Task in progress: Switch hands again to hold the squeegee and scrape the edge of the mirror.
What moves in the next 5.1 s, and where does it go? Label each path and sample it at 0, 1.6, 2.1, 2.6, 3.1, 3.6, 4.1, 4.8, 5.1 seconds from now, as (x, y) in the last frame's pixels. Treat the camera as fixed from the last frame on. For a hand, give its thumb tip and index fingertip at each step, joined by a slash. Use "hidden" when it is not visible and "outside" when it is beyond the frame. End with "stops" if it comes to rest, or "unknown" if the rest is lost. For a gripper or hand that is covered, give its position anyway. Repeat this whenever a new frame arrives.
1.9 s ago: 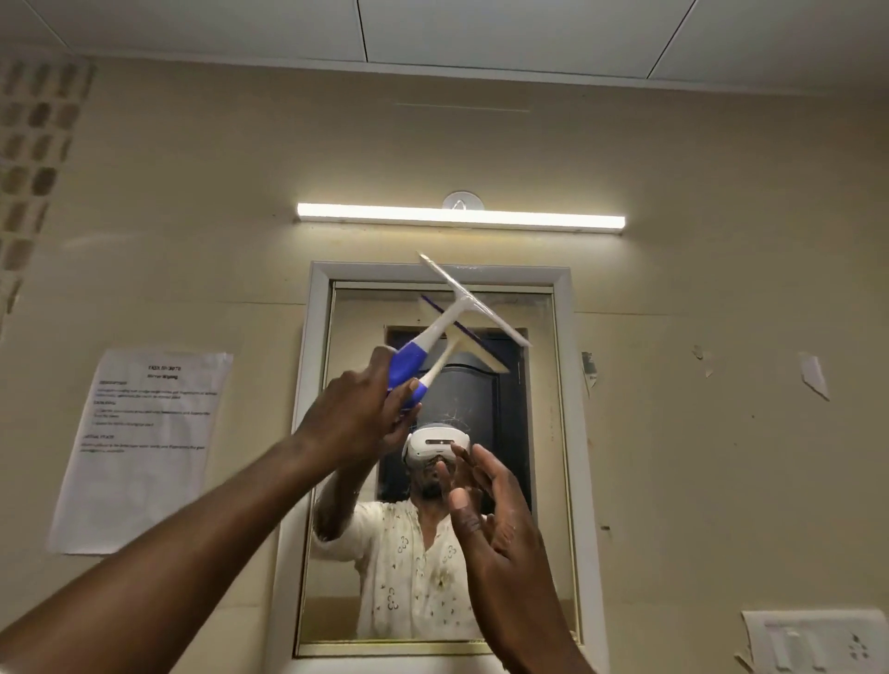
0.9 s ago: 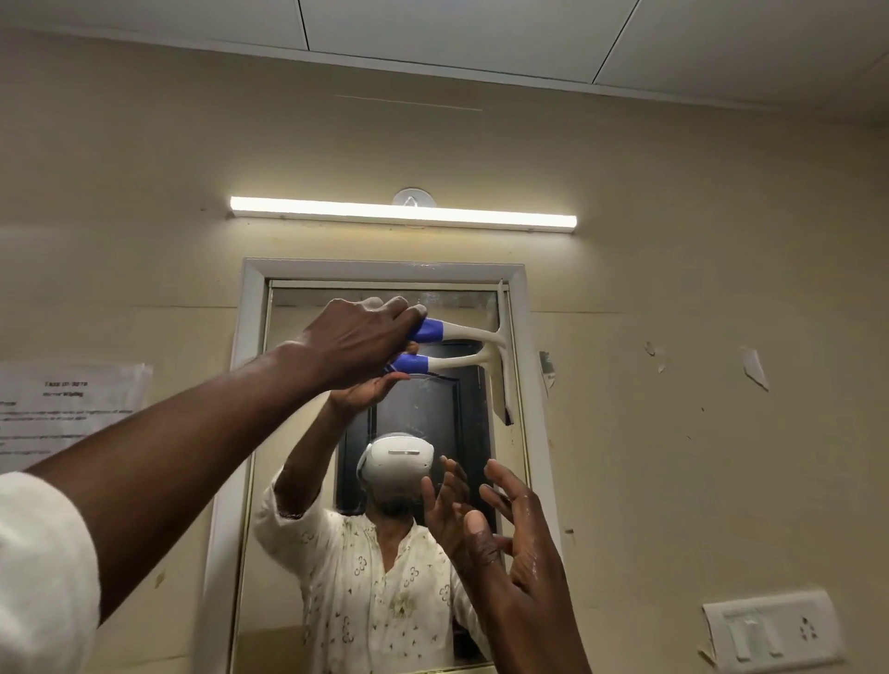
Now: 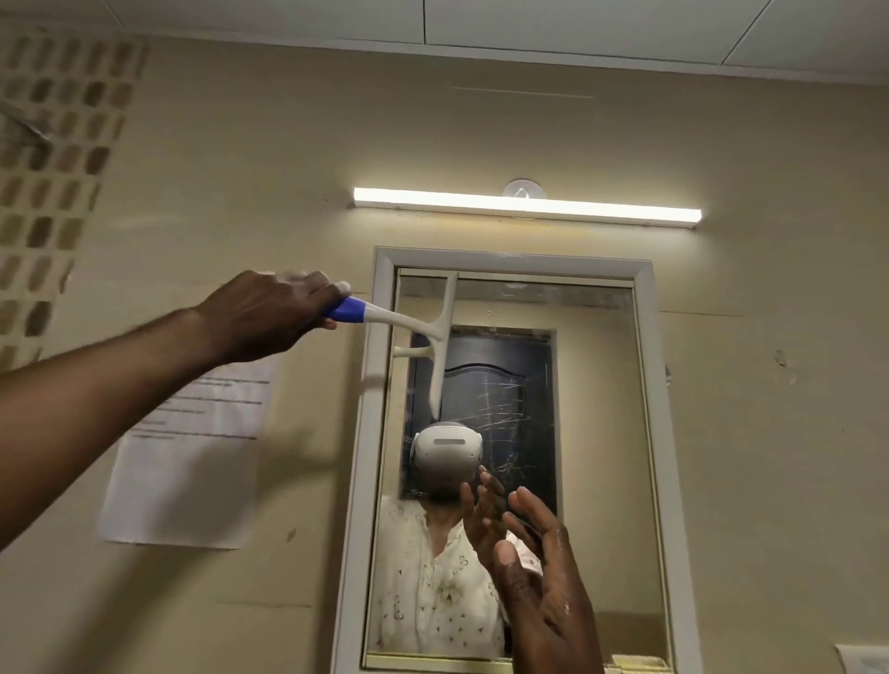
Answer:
blue and white squeegee: (376, 314) hidden hidden (438, 405) (333, 415) (363, 424) (599, 500) (609, 547) (561, 549)

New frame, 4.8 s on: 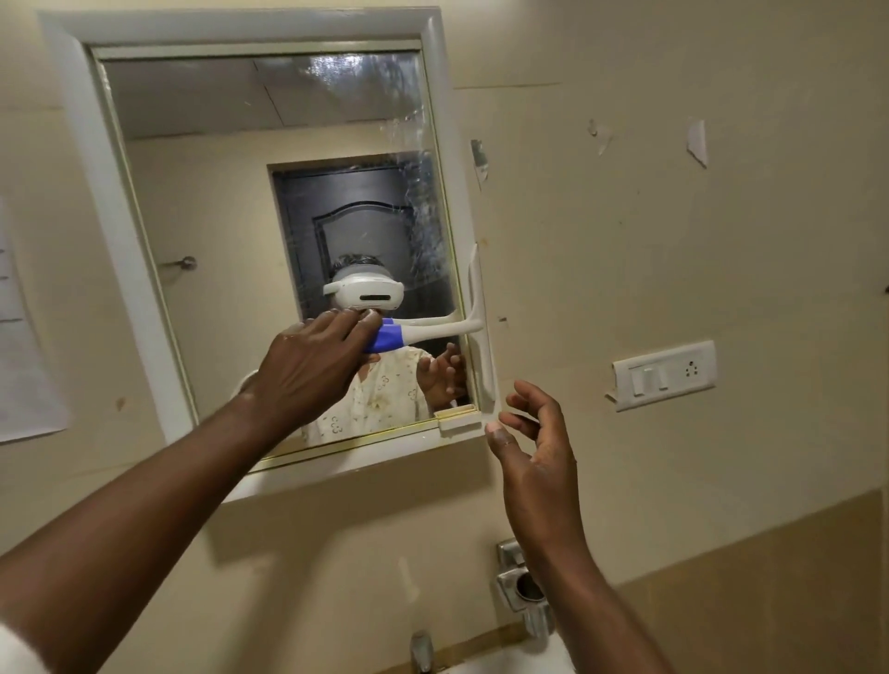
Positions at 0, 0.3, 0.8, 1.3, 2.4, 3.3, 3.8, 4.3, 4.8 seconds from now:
blue and white squeegee: (414, 333) (370, 346) (288, 380) (96, 435) (392, 365) (211, 416) (89, 462) (55, 484) (97, 495)
left hand: (358, 368)/(370, 318) (323, 383)/(328, 330) (233, 420)/(239, 363) (22, 482)/(18, 446) (350, 399)/(347, 354) (153, 465)/(155, 415) (27, 509)/(28, 478) (5, 545)/outside (77, 562)/(54, 531)
right hand: (489, 420)/(513, 378) (443, 439)/(465, 395) (356, 437)/(381, 384) (208, 485)/(233, 424) (480, 448)/(488, 403) (360, 477)/(390, 424) (292, 506)/(318, 439) (218, 530)/(254, 463) (219, 566)/(230, 505)

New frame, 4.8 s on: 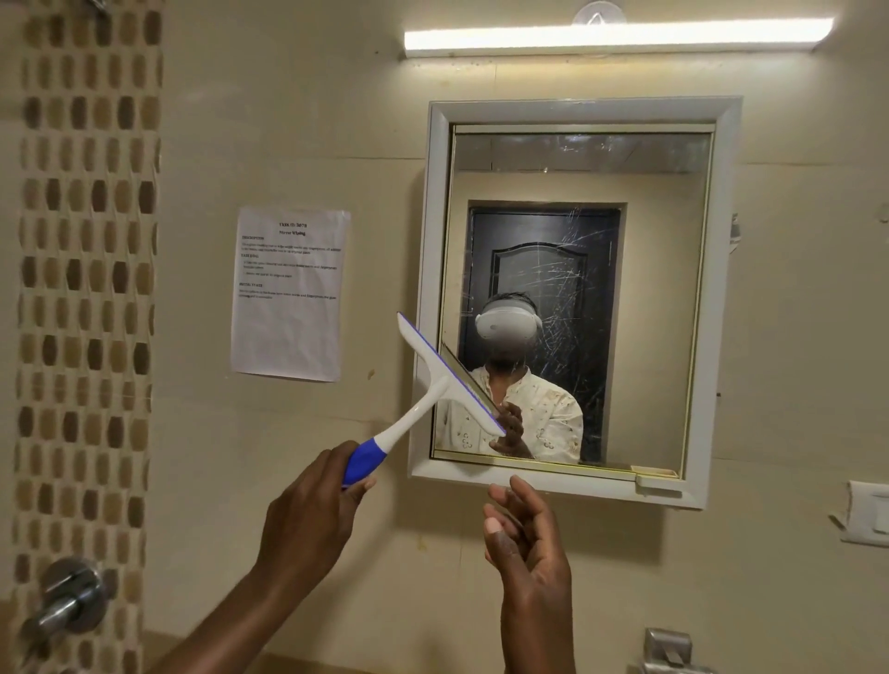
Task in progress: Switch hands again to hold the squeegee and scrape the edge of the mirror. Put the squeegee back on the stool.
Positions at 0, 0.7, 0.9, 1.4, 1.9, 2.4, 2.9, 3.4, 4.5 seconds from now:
blue and white squeegee: (388, 438) (367, 506) (318, 535) outside outside outside outside outside outside
left hand: (370, 481)/(360, 454) (363, 581)/(367, 533) (313, 614)/(311, 567) outside outside outside outside outside outside
right hand: (483, 526)/(500, 481) (350, 540)/(347, 530) (299, 570)/(300, 556) outside outside outside outside outside outside

